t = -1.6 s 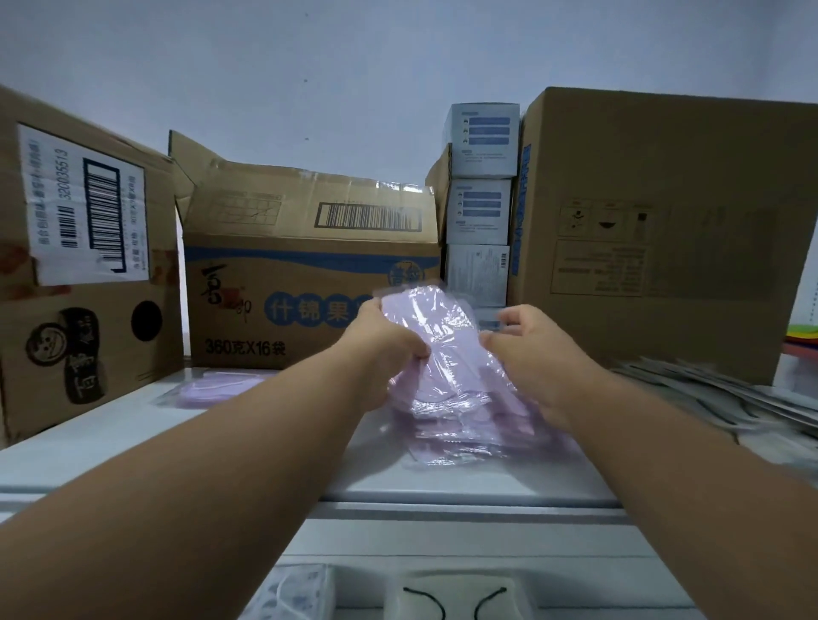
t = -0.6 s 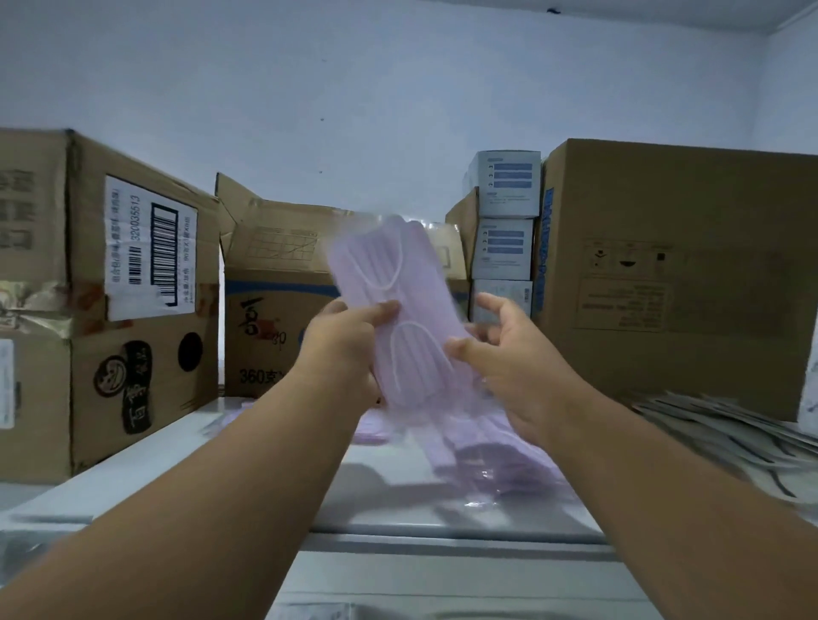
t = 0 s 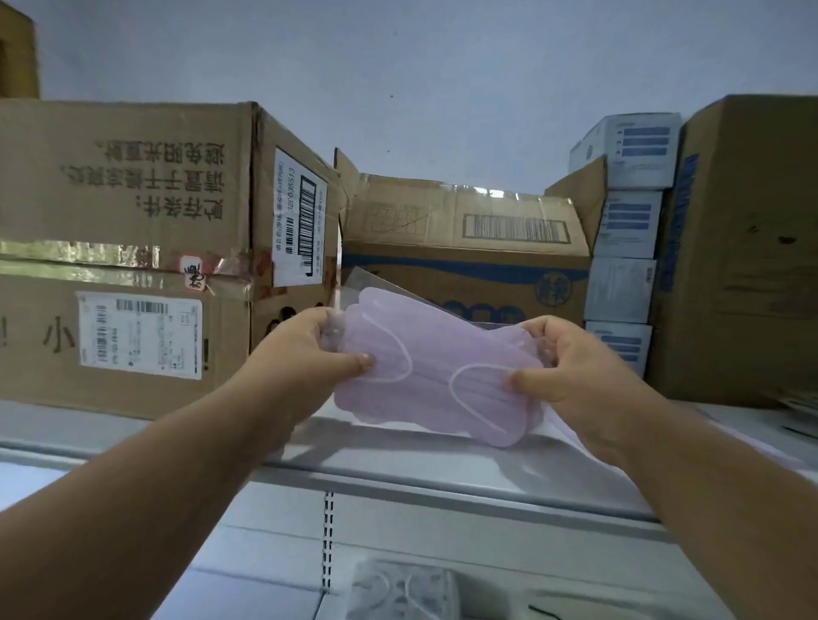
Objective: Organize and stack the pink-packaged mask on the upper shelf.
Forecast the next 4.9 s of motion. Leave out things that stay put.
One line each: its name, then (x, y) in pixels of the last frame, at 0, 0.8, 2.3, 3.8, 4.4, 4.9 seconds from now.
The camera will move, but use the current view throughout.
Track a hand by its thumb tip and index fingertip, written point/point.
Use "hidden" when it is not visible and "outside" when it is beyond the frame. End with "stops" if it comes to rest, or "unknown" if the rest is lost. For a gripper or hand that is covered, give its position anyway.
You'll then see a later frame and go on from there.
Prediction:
bunch of pink wrapped masks: (435, 368) (422, 370) (434, 349) (434, 382) (457, 377) (457, 377)
left hand: (376, 366)/(366, 336) (361, 374)/(359, 351) (369, 360)/(369, 342) (362, 358)/(378, 361) (427, 357)/(435, 369) (623, 408)/(600, 426)
right hand: (501, 384)/(501, 345) (522, 367)/(528, 332) (537, 358)/(545, 342) (509, 381)/(505, 389) (499, 360)/(492, 363) (675, 402)/(709, 426)

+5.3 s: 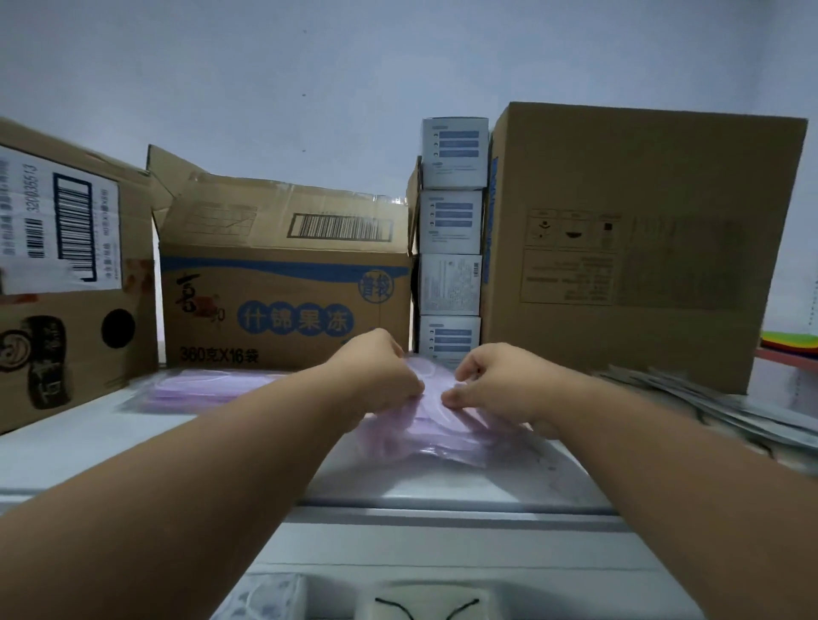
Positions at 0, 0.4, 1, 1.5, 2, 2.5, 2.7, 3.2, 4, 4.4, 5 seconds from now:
bunch of pink wrapped masks: (432, 407) (424, 355) (273, 287) (180, 346) (153, 383) (147, 312) (163, 353) (194, 373) stops
bunch of pink wrapped masks: hidden (417, 425) (417, 425) (417, 425) (417, 425) (417, 425) (417, 425) (417, 425) (417, 425) (459, 421) (428, 413)
left hand: (417, 384)/(404, 369) (409, 362)/(377, 298) (263, 274)/(259, 259) (111, 334)/(99, 294) (131, 389)/(155, 363) (166, 307)/(145, 264) (169, 344)/(190, 319) (204, 350)/(228, 347) (292, 356)/(315, 361) (415, 404)/(417, 404) (418, 367)/(403, 376)
right hand: (439, 397)/(453, 388) (444, 368)/(462, 318) (337, 333)/(371, 291) (289, 335)/(292, 320) (300, 369)/(282, 355) (302, 308)/(329, 290) (304, 354)/(320, 336) (299, 351)/(299, 345) (382, 351)/(387, 358) (451, 394)/(474, 409) (452, 408)/(461, 378)

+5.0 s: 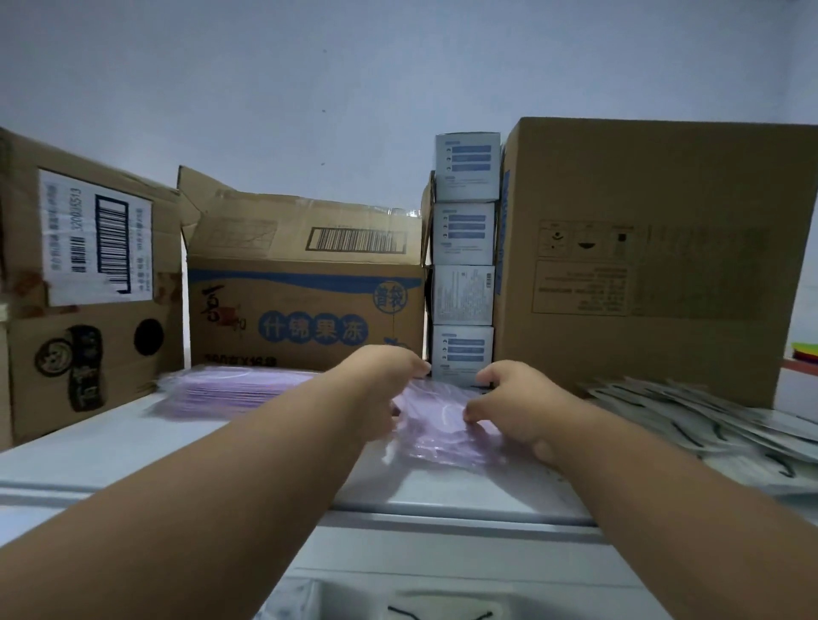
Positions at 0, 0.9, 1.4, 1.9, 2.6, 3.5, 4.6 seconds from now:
bunch of pink wrapped masks: (441, 422) (387, 341) (356, 288) (308, 374) (302, 399) (274, 368) (279, 377)
left hand: (430, 376)/(415, 385) (399, 339)/(394, 310) (315, 309)/(295, 288) (230, 361)/(231, 344) (212, 412)/(237, 364) (176, 373)/(184, 344) (255, 392)/(256, 371)
right hand: (463, 418)/(473, 388) (410, 368)/(414, 336) (350, 303)/(360, 288) (353, 361)/(426, 328) (349, 409)/(345, 371) (334, 385)/(330, 366) (271, 398)/(294, 379)

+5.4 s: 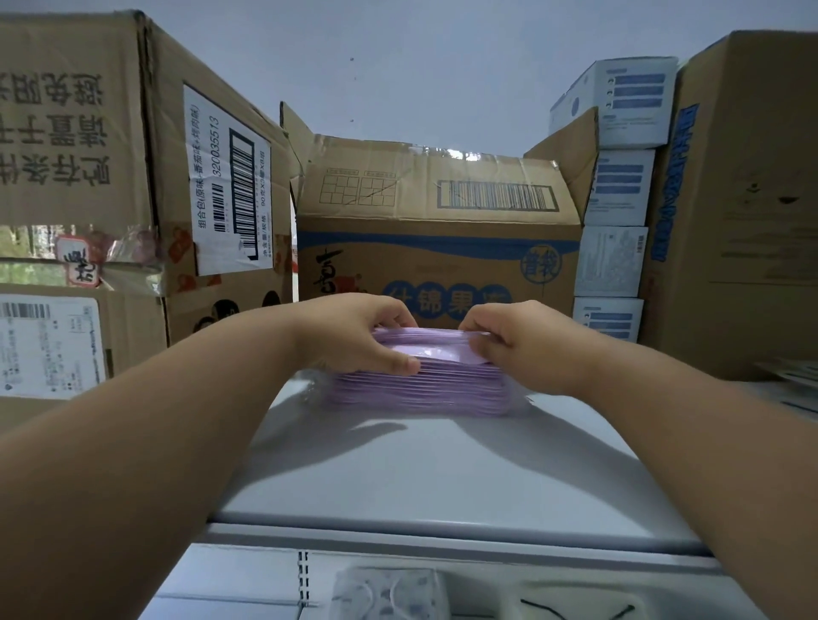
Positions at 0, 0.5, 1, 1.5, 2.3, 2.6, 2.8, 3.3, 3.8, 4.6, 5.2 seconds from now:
stack of pink wrapped masks: (419, 386) (419, 386) (411, 381) (417, 376) (427, 320) (431, 368) (430, 354) (431, 359) (430, 328) (418, 369) (412, 386)
left hand: (421, 363)/(420, 335) (414, 364)/(413, 342) (414, 325)/(399, 334) (366, 334)/(350, 360) (379, 345)/(369, 277) (372, 374)/(346, 293) (363, 364)/(359, 307) (367, 395)/(379, 323) (357, 341)/(356, 313) (336, 334)/(353, 302) (387, 352)/(405, 358)
right hand: (470, 335)/(462, 342) (460, 374)/(461, 360) (454, 344)/(467, 350) (484, 344)/(501, 363) (490, 346)/(490, 326) (509, 369)/(501, 330) (505, 359)/(511, 320) (505, 391)/(483, 326) (501, 341)/(487, 317) (489, 350)/(502, 357) (422, 349)/(432, 367)

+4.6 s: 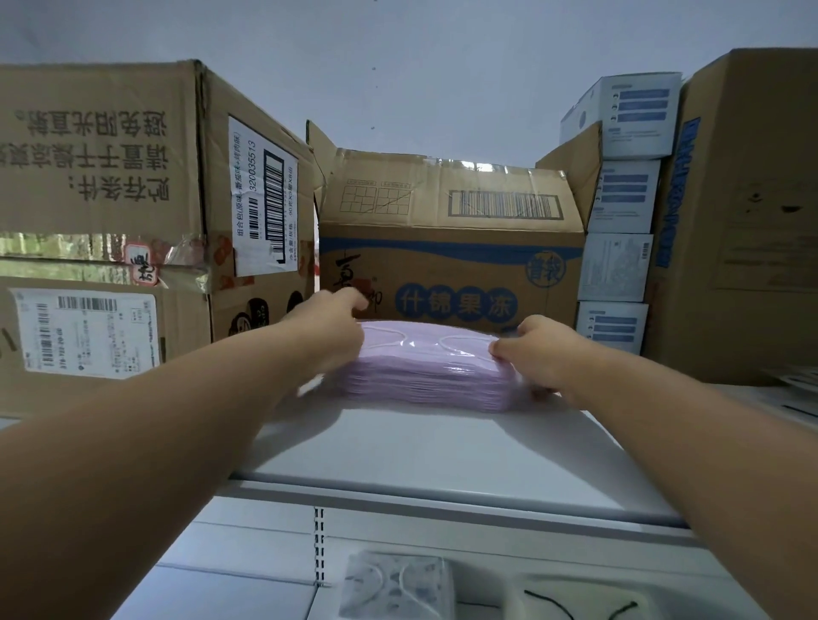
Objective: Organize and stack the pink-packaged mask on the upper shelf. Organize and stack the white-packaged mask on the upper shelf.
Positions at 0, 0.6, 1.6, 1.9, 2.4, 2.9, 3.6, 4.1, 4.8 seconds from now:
stack of pink wrapped masks: (428, 366) (419, 379) (424, 374) (594, 367) stops
left hand: (353, 331)/(369, 302) (399, 348)/(416, 354) (389, 352)/(406, 348) (404, 330)/(424, 324) (648, 386)/(657, 389) outside outside outside outside
right hand: (493, 348)/(507, 355) (431, 346)/(441, 363) (459, 338)/(474, 360) (476, 316)/(484, 322) (727, 307)/(721, 297) outside outside outside outside

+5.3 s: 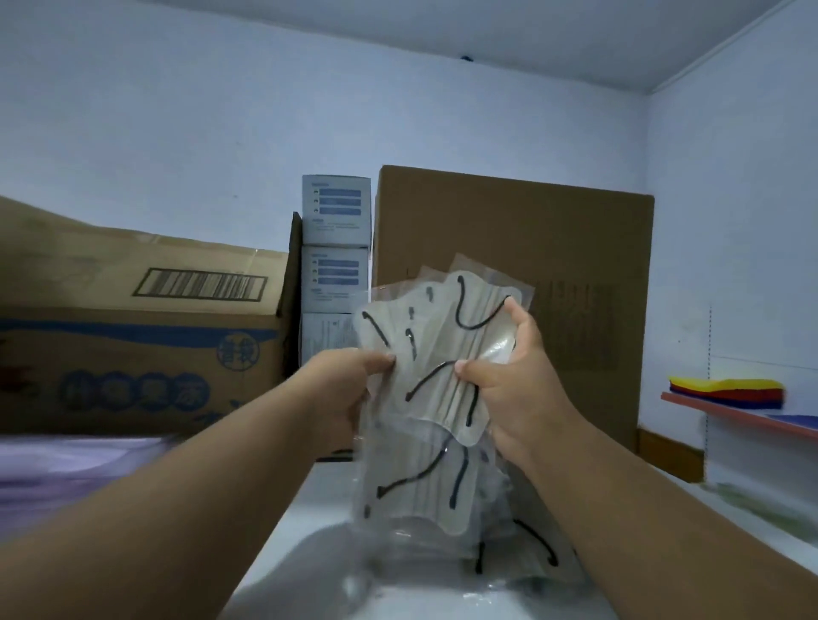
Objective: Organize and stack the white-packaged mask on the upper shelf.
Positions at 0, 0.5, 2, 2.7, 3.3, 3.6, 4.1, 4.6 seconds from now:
bunch of white wrapped masks: (428, 403) (302, 413) (235, 369) (297, 399) (314, 461) (289, 439) (296, 386) (305, 398)
single white wrapped mask: hidden hidden hidden hidden (367, 387) (426, 352) (333, 368) hidden
left hand: (397, 360)/(399, 377) (296, 377)/(299, 358) (269, 339)/(265, 324) (279, 382)/(274, 345) (279, 470)/(289, 416) (273, 426)/(267, 402) (295, 378)/(292, 358) (319, 418)/(312, 384)
right hand: (452, 366)/(504, 295) (404, 376)/(413, 349) (345, 420)/(358, 419) (408, 413)/(409, 384) (428, 387)/(425, 391) (491, 358)/(483, 358) (380, 407)/(396, 414) (339, 403)/(370, 426)

